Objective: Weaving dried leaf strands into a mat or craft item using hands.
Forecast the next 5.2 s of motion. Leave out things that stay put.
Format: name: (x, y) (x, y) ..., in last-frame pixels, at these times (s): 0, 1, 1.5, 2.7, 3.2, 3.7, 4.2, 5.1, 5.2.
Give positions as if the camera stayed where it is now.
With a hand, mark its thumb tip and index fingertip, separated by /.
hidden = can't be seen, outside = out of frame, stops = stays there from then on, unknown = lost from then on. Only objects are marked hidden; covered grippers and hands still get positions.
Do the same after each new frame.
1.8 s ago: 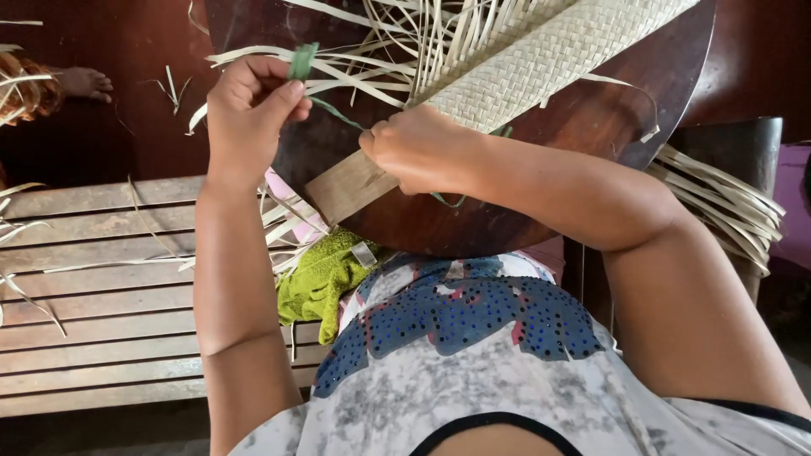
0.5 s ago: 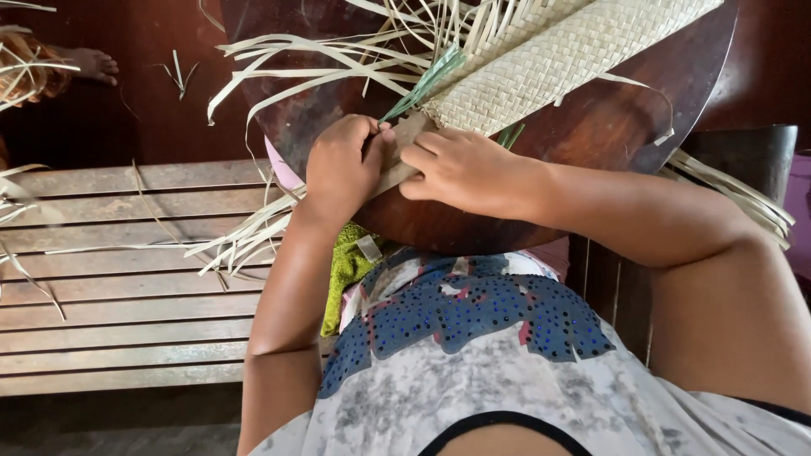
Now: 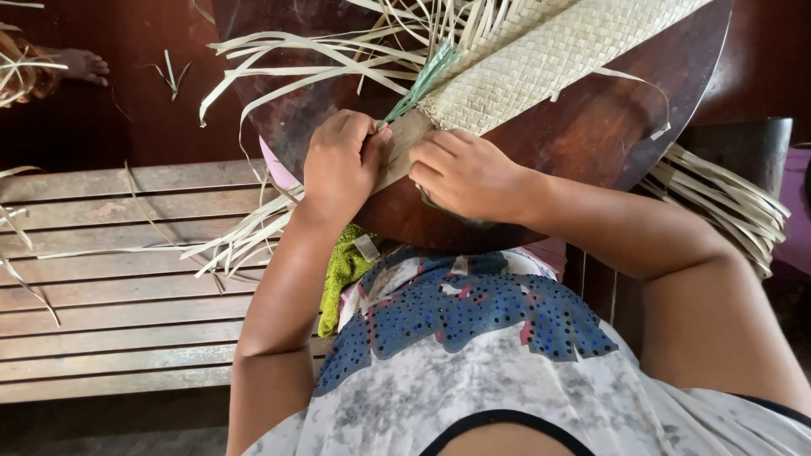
green plastic twine: (399, 111) (398, 133) (401, 117) (419, 125) (425, 128) (408, 121) (412, 120) (401, 116) (389, 122)
left hand: (387, 130)/(369, 137) (385, 134)/(391, 144) (400, 96)/(410, 94) (419, 152)/(410, 120) (413, 145)/(412, 141) (395, 140)/(390, 135) (386, 136)/(392, 126) (396, 132)/(391, 130) (391, 132)/(390, 129)
right hand: (415, 176)/(419, 171) (399, 135)/(419, 141) (402, 150)/(419, 145) (418, 124)/(413, 123) (419, 139)/(408, 105) (402, 136)/(432, 112) (404, 155)/(410, 149) (413, 133)/(403, 127) (400, 139)/(398, 128)

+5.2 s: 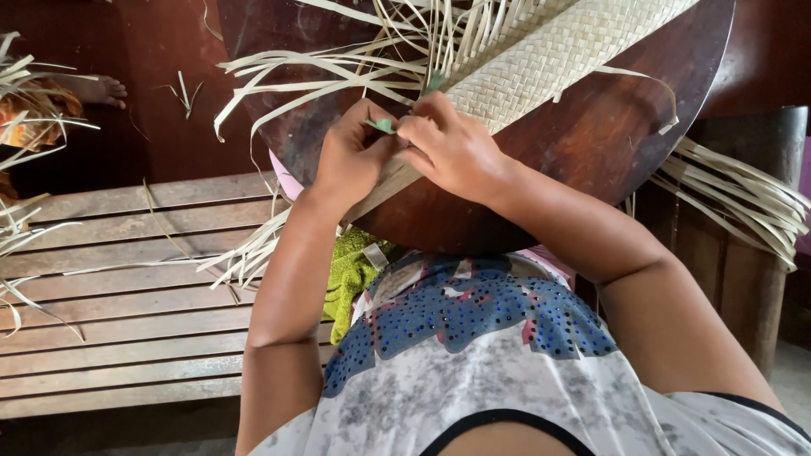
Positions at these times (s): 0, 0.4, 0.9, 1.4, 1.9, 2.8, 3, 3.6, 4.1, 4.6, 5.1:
green plastic twine: (393, 127) (397, 117) (393, 114) (393, 112) (385, 116) (400, 148) (401, 141) (400, 131) (411, 153) (411, 154) (415, 158)
left hand: (395, 136)/(393, 134) (392, 129)/(390, 130) (393, 129)/(383, 130) (392, 124)/(386, 128) (399, 120)/(390, 124) (395, 115)/(382, 117) (396, 111)/(380, 114) (407, 116)/(386, 106) (409, 145)/(392, 116) (410, 145)/(394, 125) (400, 121)/(399, 123)
right hand: (404, 143)/(402, 132) (408, 147)/(398, 143) (402, 141)/(404, 139) (406, 139)/(399, 132) (406, 140)/(405, 143) (414, 191)/(409, 183) (414, 194)/(412, 187) (409, 190)/(413, 188) (437, 181)/(417, 174) (418, 166)/(409, 169) (415, 175)/(418, 175)

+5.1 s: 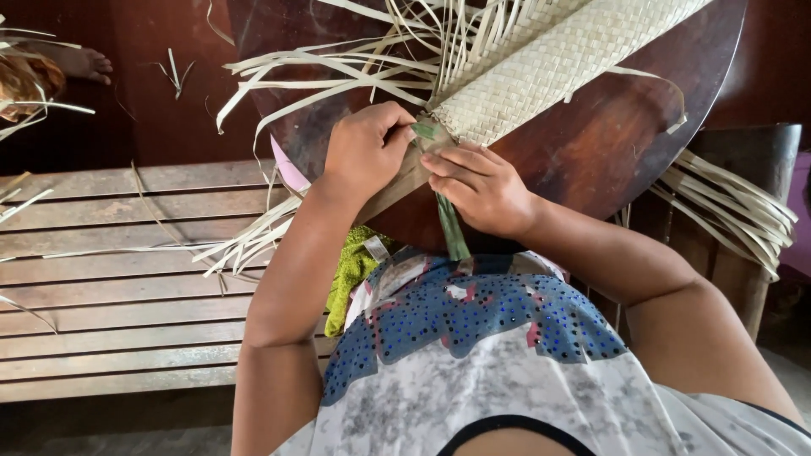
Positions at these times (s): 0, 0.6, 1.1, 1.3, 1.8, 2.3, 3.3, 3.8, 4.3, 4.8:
green plastic twine: (427, 165) (408, 148) (424, 164) (441, 167) (429, 137) (423, 157) (431, 139) (449, 137) (427, 132) (423, 131)
left hand: (411, 125)/(411, 126) (392, 165)/(400, 165) (411, 165)/(417, 137) (420, 157)/(425, 139) (421, 140)/(420, 144) (408, 152)/(415, 146) (418, 149)/(412, 150) (421, 154)/(420, 157) (415, 165)/(418, 159) (414, 164)/(407, 159)
right hand: (428, 185)/(430, 184) (423, 160)/(426, 139) (438, 157)/(429, 155) (431, 157)/(425, 148) (427, 169)/(440, 150) (427, 160)/(441, 152) (423, 166)/(441, 149) (436, 159)/(437, 152) (435, 156)/(438, 151) (428, 164)/(432, 159)

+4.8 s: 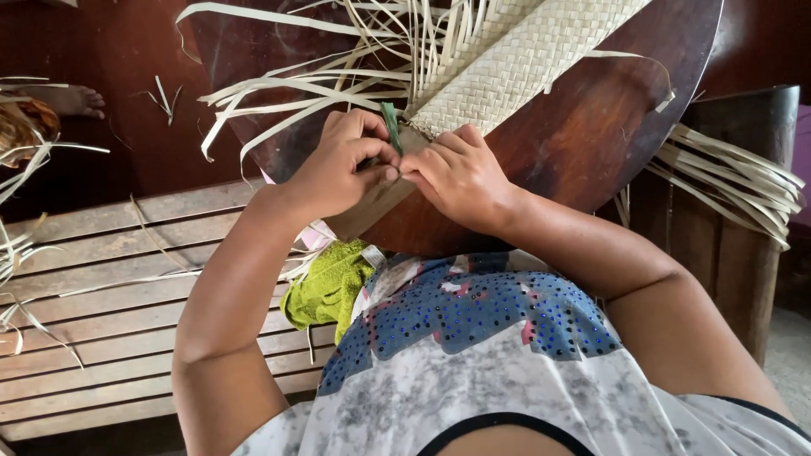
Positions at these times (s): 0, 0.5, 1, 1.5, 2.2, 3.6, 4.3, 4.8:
woven leaf mat on wooden plank: (532, 46) (532, 46) (525, 45) (527, 40) (531, 45) (524, 56) (507, 103) (543, 86)
green plastic twine: (395, 142) (395, 142) (391, 150) (391, 146) (396, 149) (357, 136) (357, 136) (336, 251)
left hand: (396, 172)/(388, 168) (401, 172)/(393, 166) (377, 140)/(372, 138) (371, 140)/(372, 132) (378, 134)/(369, 137) (481, 169)/(462, 126) (453, 188)/(470, 136) (449, 215)/(451, 121)
right hand: (405, 173)/(411, 167) (406, 164)/(410, 166) (416, 178)/(420, 174) (416, 185)/(419, 179) (404, 175)/(423, 180) (543, 121)/(544, 105) (555, 151)/(586, 109) (582, 137)/(532, 112)

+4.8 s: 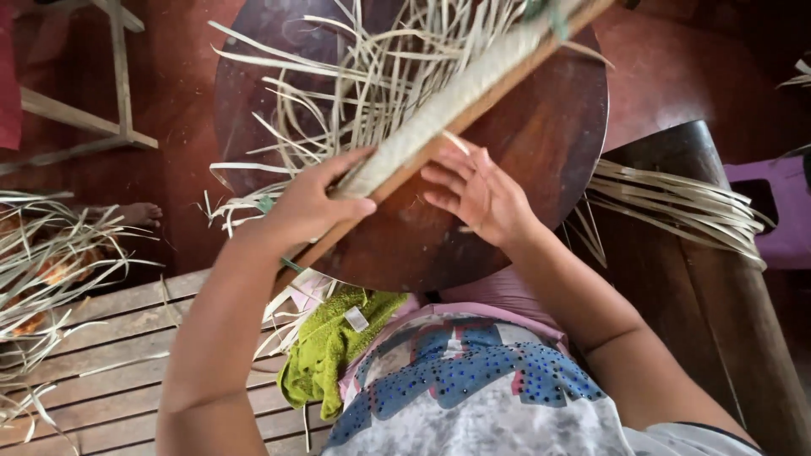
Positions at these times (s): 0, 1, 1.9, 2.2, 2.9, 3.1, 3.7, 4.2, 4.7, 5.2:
woven leaf mat on wooden plank: (437, 114) (257, 43) (69, 82) (97, 93) (408, 116) (424, 130) (421, 123) (374, 93) (365, 83) (364, 90)
green plastic twine: (286, 260) (492, 93) hidden hidden (543, 32) hidden hidden hidden hidden hidden
left hand: (372, 215)/(371, 146) (384, 88)/(301, 26) (86, 33)/outside (136, 37)/outside (419, 158)/(411, 146) (453, 266)/(448, 217) (342, 261)/(294, 218) (297, 237)/(275, 238) (297, 220)/(251, 190) (300, 212)/(279, 206)
right hand: (482, 151)/(445, 142) (497, 125)/(406, 124) unknown

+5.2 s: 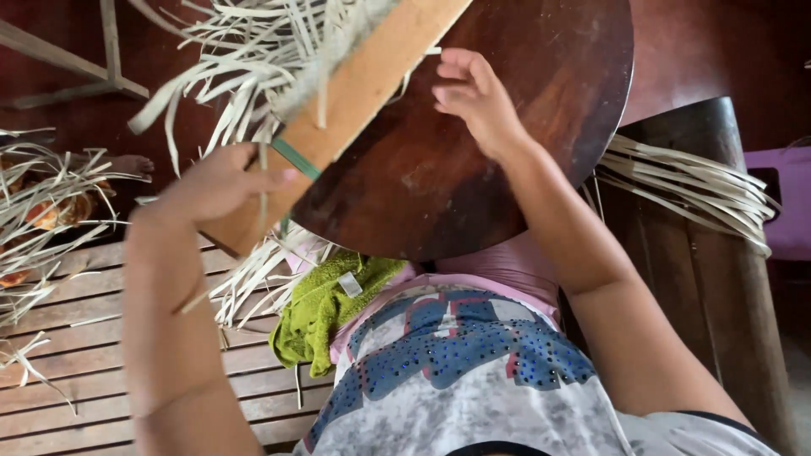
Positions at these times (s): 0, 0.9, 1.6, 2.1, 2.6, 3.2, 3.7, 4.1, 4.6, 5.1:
woven leaf mat on wooden plank: (374, 44) (409, 71) (406, 82) (399, 79) (404, 77) (403, 77) (403, 44) outside (365, 1) outside
left hand: (299, 176)/(277, 169) (343, 214)/(319, 194) (357, 229)/(327, 182) (347, 222)/(318, 183) (347, 223)/(323, 186) (361, 219)/(330, 192) (345, 203)/(321, 161) (308, 169)/(288, 119) (297, 184)/(274, 145) (294, 161)/(265, 116)
right hand: (439, 93)/(445, 59) (505, 93)/(503, 76) (492, 84)/(451, 51) (406, 79)/(416, 75) (477, 1)/(480, 4) (511, 94)/(513, 103) (449, 144)/(449, 126) (425, 48)/(417, 48) (411, 16)/(396, 17) (406, 61)/(398, 47)

